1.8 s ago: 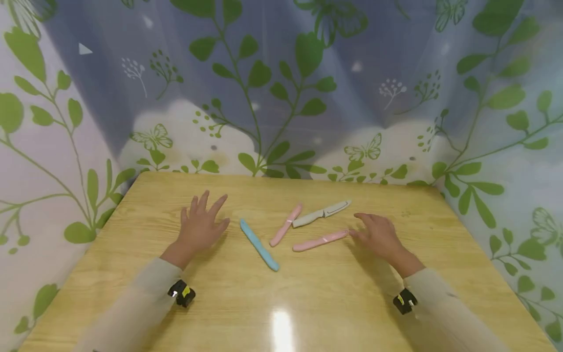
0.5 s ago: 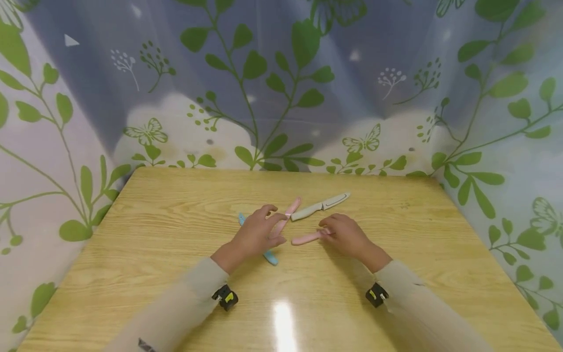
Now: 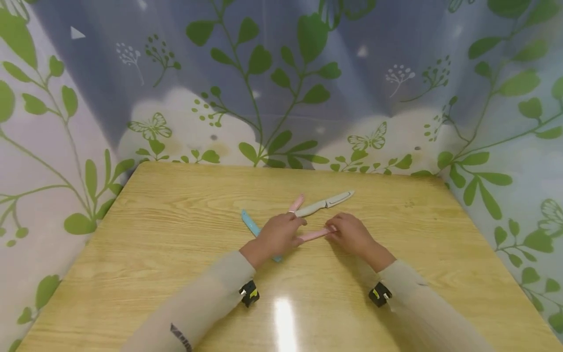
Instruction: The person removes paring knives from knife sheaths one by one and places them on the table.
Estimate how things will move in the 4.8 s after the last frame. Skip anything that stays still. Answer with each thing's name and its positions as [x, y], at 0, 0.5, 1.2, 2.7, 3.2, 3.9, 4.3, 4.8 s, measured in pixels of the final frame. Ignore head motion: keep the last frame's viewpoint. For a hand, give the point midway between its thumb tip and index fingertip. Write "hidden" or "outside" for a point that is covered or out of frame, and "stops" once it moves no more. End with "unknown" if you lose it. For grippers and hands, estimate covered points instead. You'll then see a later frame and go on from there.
pink paring knife with white blade: [318, 234] [319, 234] [320, 235] [309, 225] [306, 220] [307, 223] [305, 227] [302, 230]
pink knife sheath: [330, 230] [332, 230] [333, 231] [327, 222] [326, 216] [324, 211] [319, 211] [312, 210]
left hand: [304, 230] [302, 237] [301, 236] [286, 222] [282, 220] [286, 234] [289, 240] [292, 239]
right hand: [324, 229] [326, 228] [327, 228] [321, 220] [322, 210] [325, 198] [320, 197] [312, 198]

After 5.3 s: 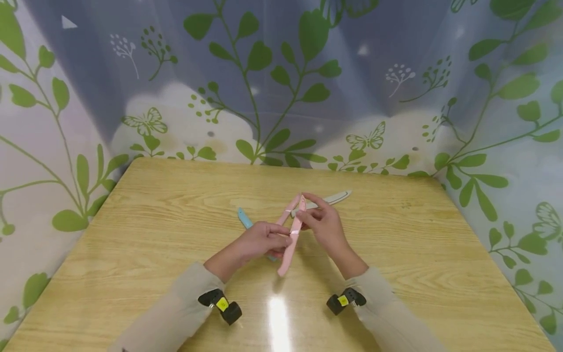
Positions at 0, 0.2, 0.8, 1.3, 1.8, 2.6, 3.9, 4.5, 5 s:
pink knife sheath: [299, 213] [296, 217] [291, 217] [284, 210] [283, 206] [281, 206] [262, 219] [264, 227] [272, 231]
left hand: [293, 234] [293, 233] [293, 232] [288, 225] [287, 221] [287, 221] [276, 221] [273, 224] [271, 226]
right hand: [299, 202] [296, 203] [291, 208] [296, 211] [291, 231] [282, 248] [297, 240] [304, 232] [309, 225]

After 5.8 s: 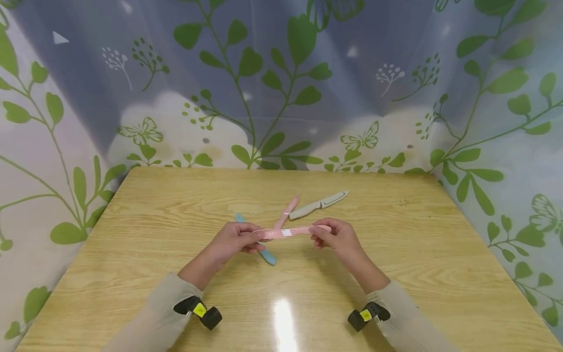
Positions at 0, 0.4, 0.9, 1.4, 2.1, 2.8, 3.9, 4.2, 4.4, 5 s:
pink paring knife with white blade: [293, 232] [296, 232] [300, 232] [303, 232] [314, 224] [333, 207] [341, 220] [340, 222] [340, 223] [339, 232]
pink knife sheath: [268, 235] [267, 236] [264, 236] [264, 235] [261, 236] [262, 235] [287, 235] [297, 239] [301, 238] [309, 242]
left hand: [266, 230] [264, 231] [263, 231] [261, 231] [258, 230] [266, 233] [290, 228] [296, 228] [300, 229] [308, 231]
right hand: [310, 225] [313, 225] [316, 225] [319, 225] [329, 222] [330, 217] [331, 227] [333, 229] [334, 229] [335, 237]

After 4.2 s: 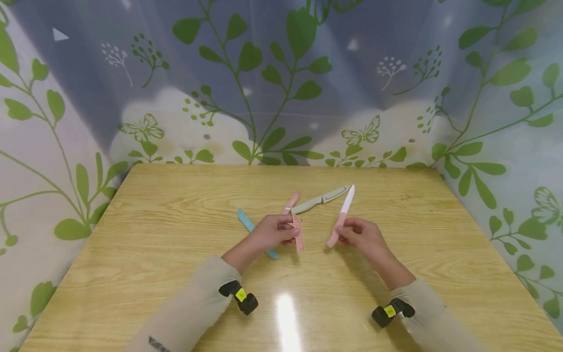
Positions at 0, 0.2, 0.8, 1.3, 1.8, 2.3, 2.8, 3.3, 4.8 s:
pink paring knife with white blade: [341, 217] [342, 218] [340, 228] [338, 234] [337, 237] [335, 239] [336, 240] [337, 240] [348, 237]
pink knife sheath: [298, 234] [302, 233] [310, 237] [317, 239] [322, 243] [323, 246] [324, 247] [325, 249] hidden
left hand: [297, 223] [301, 224] [310, 226] [313, 235] [315, 237] [315, 239] [316, 239] [315, 234] [260, 213]
right hand: [334, 224] [335, 224] [336, 232] [335, 237] [334, 239] [333, 238] [334, 239] [333, 234] [295, 238]

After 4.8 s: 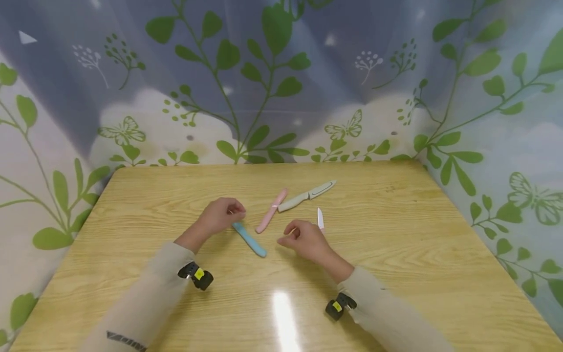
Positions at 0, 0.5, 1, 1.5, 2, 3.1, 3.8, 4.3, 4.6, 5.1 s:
blue paring knife with white blade: [249, 240] [247, 237] [246, 236] [246, 236] [246, 236] [252, 231] [259, 225] [262, 219] [265, 215] [267, 209]
blue knife sheath: [238, 227] [236, 224] [235, 223] [235, 223] [234, 225] [235, 227] [238, 225] [240, 221] [241, 217] [243, 211]
left hand: [246, 212] [241, 216] [240, 222] [239, 223] [238, 225] [240, 227] [247, 224] [248, 217] [251, 212] [250, 206]
right hand: [282, 235] [268, 241] [261, 245] [260, 246] [263, 249] [274, 232] [283, 221] [286, 212] [289, 209] [293, 200]

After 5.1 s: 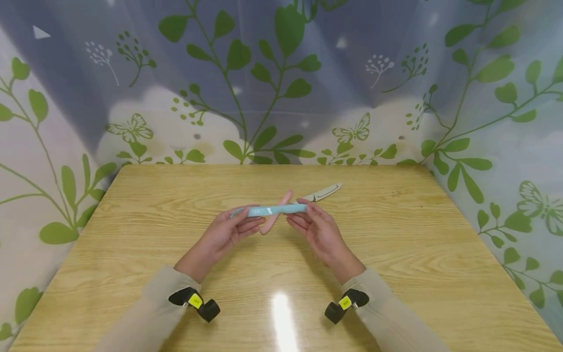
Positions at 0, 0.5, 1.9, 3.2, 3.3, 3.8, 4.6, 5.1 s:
blue paring knife with white blade: [274, 210] [274, 214] [276, 235] [282, 235] [282, 235] [284, 234] [288, 233] [289, 232]
blue knife sheath: [252, 212] [252, 216] [256, 236] [256, 237] [256, 237] [254, 237] [249, 235] [247, 235]
left hand: [256, 207] [256, 210] [256, 234] [256, 234] [255, 235] [254, 236] [249, 234] [246, 233]
right hand: [300, 202] [296, 206] [289, 231] [296, 232] [297, 232] [298, 232] [302, 230] [303, 228]

